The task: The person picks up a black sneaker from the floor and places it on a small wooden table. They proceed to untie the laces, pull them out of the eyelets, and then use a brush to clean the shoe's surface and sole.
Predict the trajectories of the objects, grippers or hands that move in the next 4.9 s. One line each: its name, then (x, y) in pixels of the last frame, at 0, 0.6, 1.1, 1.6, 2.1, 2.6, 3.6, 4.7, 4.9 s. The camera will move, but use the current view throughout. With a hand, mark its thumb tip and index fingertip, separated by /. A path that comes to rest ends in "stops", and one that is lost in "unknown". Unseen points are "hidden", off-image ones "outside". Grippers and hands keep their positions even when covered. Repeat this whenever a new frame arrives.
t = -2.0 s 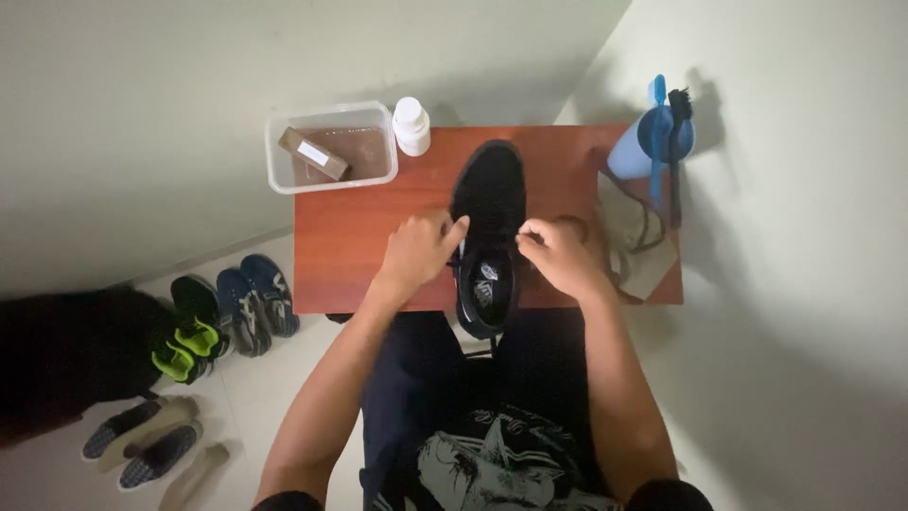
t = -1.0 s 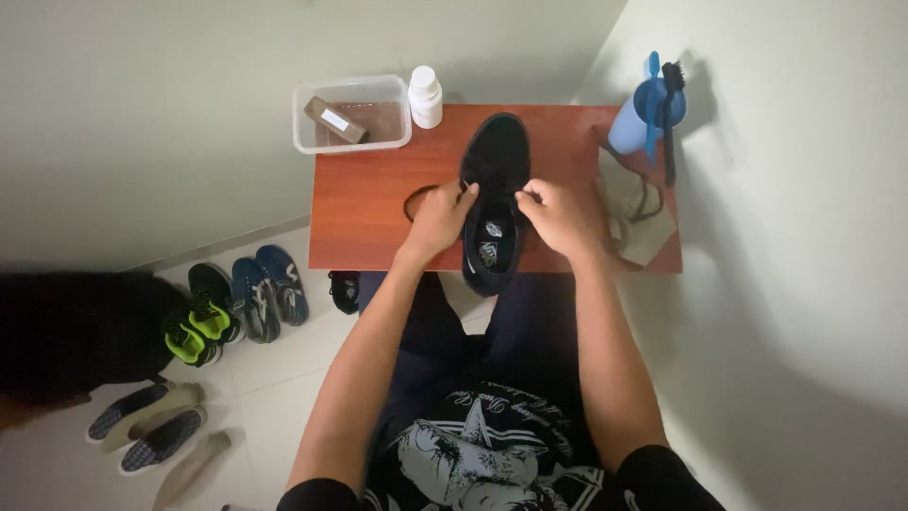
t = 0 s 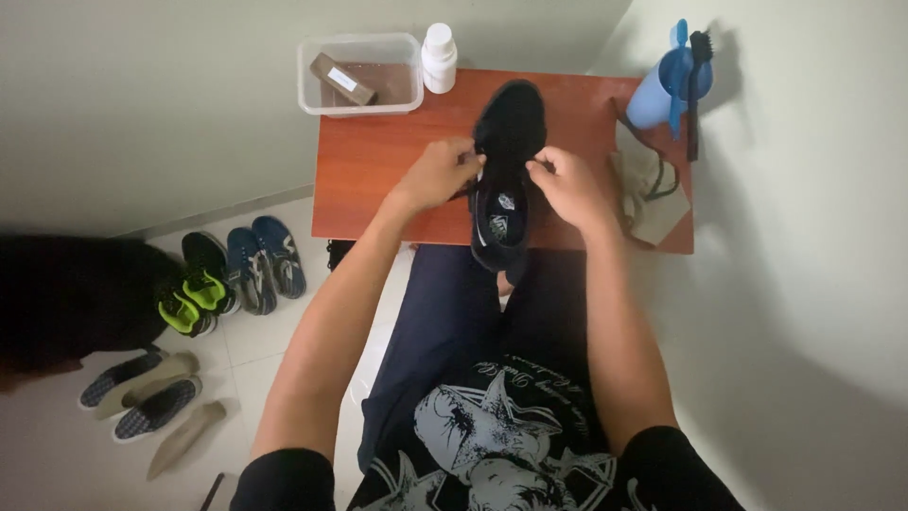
black shoelace: (488, 153) (491, 153) (493, 153) (477, 132) (465, 130) stops
left hand: (481, 165)/(471, 171) (488, 160)/(475, 172) (489, 164)/(474, 170) (478, 150)/(469, 168) (461, 132)/(465, 156) (478, 151)/(472, 165) (456, 129)/(459, 144) (473, 141)/(480, 158) (451, 120)/(457, 144)

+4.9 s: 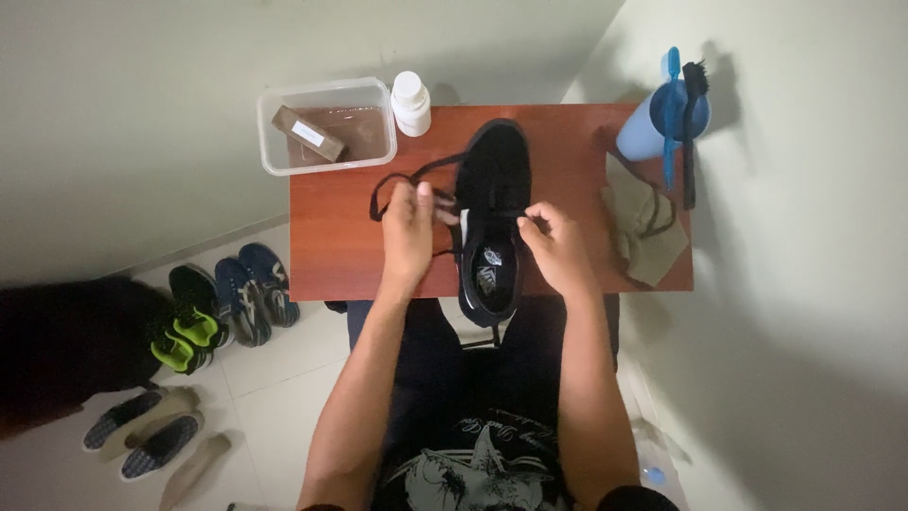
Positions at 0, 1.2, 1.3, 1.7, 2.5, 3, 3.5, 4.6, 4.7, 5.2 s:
black shoelace: (437, 187) (459, 170) (460, 168) (479, 181) (485, 185) (486, 183) stops
left hand: (426, 182)/(435, 203) (479, 229)/(465, 224) (479, 235)/(469, 227) (469, 234)/(462, 223) (477, 237)/(466, 229) stops
right hand: (521, 223)/(523, 221) (519, 212)/(527, 221) (522, 218)/(525, 235) (545, 198)/(550, 207) (523, 215)/(528, 239) (529, 211)/(538, 239) (547, 201)/(551, 212) (574, 198)/(567, 220) (552, 205)/(550, 231) (570, 197)/(564, 218)

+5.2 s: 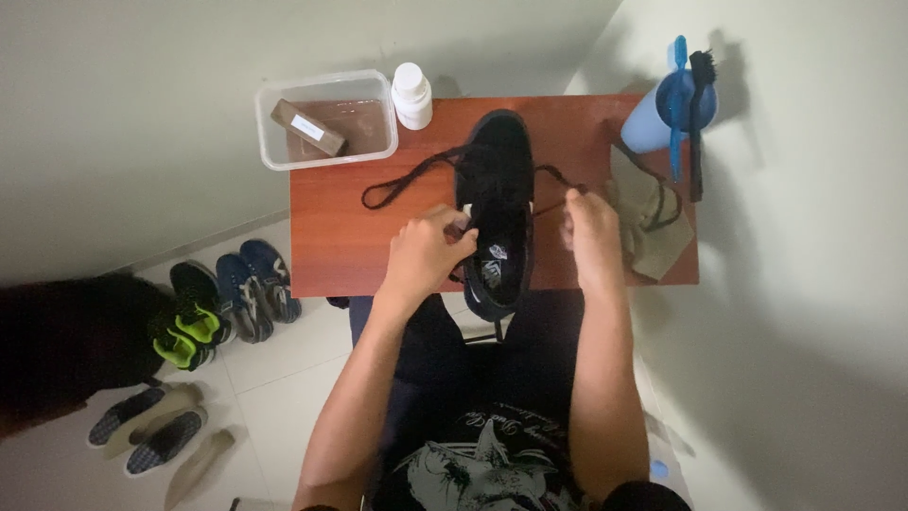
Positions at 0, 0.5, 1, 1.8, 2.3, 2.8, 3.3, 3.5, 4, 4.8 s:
left hand: (477, 235)/(467, 226) (475, 238)/(466, 224) (460, 235)/(465, 220) (454, 236)/(454, 224) (458, 238)/(458, 226) (473, 238)/(470, 223) (477, 236)/(473, 224) (481, 221)/(472, 216) (484, 203)/(475, 208) (470, 177)/(453, 187)
right hand: (572, 191)/(566, 213) (569, 192)/(570, 207) (532, 205)/(529, 217) (560, 189)/(549, 204) (546, 200)/(547, 205) (539, 207)/(535, 221) (577, 197)/(574, 228) (547, 201)/(561, 214) (510, 223)/(541, 252) (525, 230)/(546, 272)

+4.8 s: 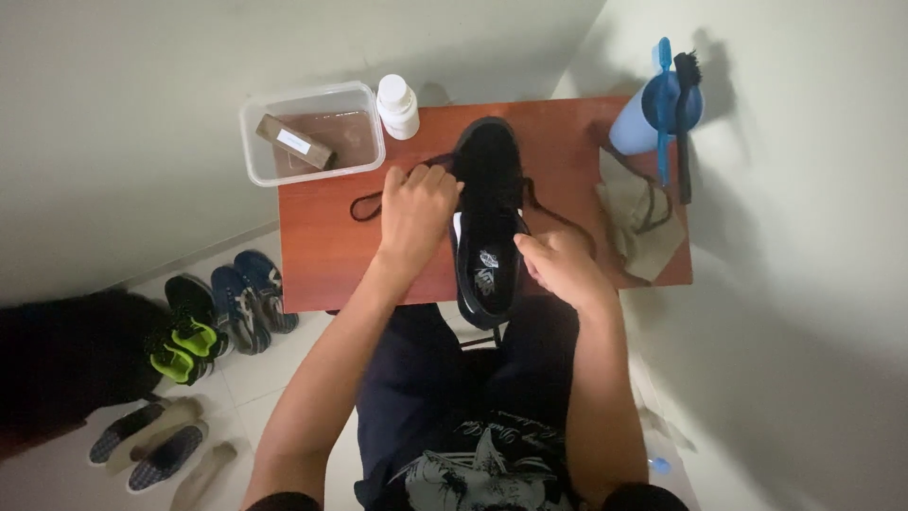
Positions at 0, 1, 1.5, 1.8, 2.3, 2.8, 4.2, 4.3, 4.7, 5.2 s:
black shoelace: (465, 179) (458, 181) (454, 180) (453, 180) (449, 172) (444, 164) (437, 168) (439, 169) (437, 168) (432, 172)
left hand: (460, 184)/(443, 195) (469, 203)/(452, 221) (469, 210)/(447, 207) (474, 212)/(451, 230) (468, 198)/(441, 227) (445, 175)/(427, 197) (480, 200)/(462, 227) (473, 201)/(461, 225) (451, 188)/(424, 209) (476, 203)/(451, 248)

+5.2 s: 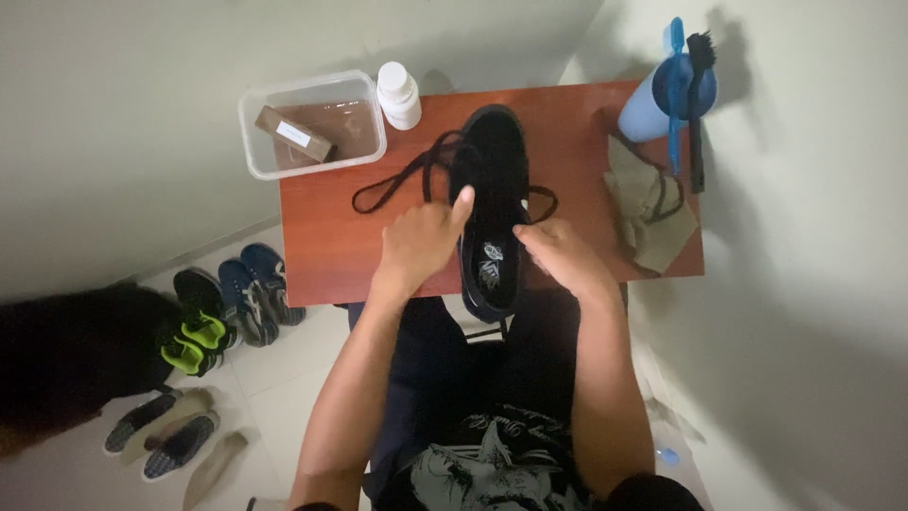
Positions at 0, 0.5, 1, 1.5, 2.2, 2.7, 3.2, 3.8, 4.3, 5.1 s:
black shoelace: (434, 162) (437, 157) (428, 165) (426, 153) (422, 155) (412, 163) (413, 167) (415, 167) (414, 172) (428, 177)
left hand: (479, 194)/(455, 240) (451, 175)/(442, 190) (484, 200)/(464, 226) (426, 165)/(417, 182) (422, 165)/(412, 189) (397, 161)/(384, 179) (461, 183)/(450, 204) (478, 219)/(464, 225) (470, 219)/(458, 221) (474, 221)/(458, 236)
right hand: (517, 226)/(540, 258) (517, 227)/(544, 257) (517, 229)/(540, 259) (517, 232)/(537, 260) (518, 231)/(537, 257) (516, 232)/(537, 258) (516, 225)/(536, 256) (502, 198)/(506, 195) (508, 177)/(527, 197) (526, 200)/(532, 208)

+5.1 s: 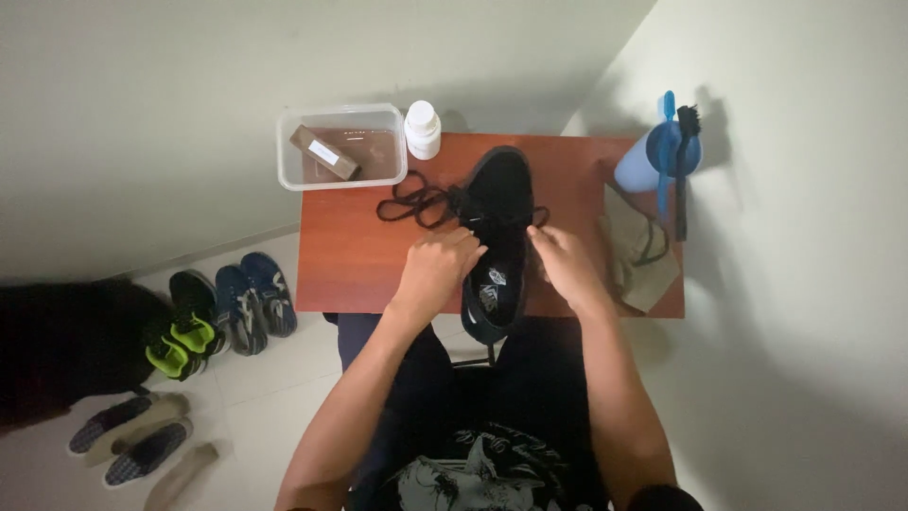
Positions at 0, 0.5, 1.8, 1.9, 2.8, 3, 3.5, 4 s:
black shoelace: (443, 203) (453, 207) (487, 216) (487, 217) (500, 218) stops
left hand: (483, 245)/(467, 257) (484, 247)/(472, 247) (477, 256)/(471, 253) (478, 256)/(471, 254) (478, 254)/(470, 246) (478, 250)/(470, 238) (480, 250)/(477, 232) (480, 250)/(477, 231)
right hand: (531, 231)/(535, 240) (546, 216)/(548, 254) (548, 221)/(543, 250) (531, 233)/(530, 250) (560, 218)/(567, 225) (535, 222)/(552, 214) (554, 213)/(578, 223) (577, 223)/(566, 235)

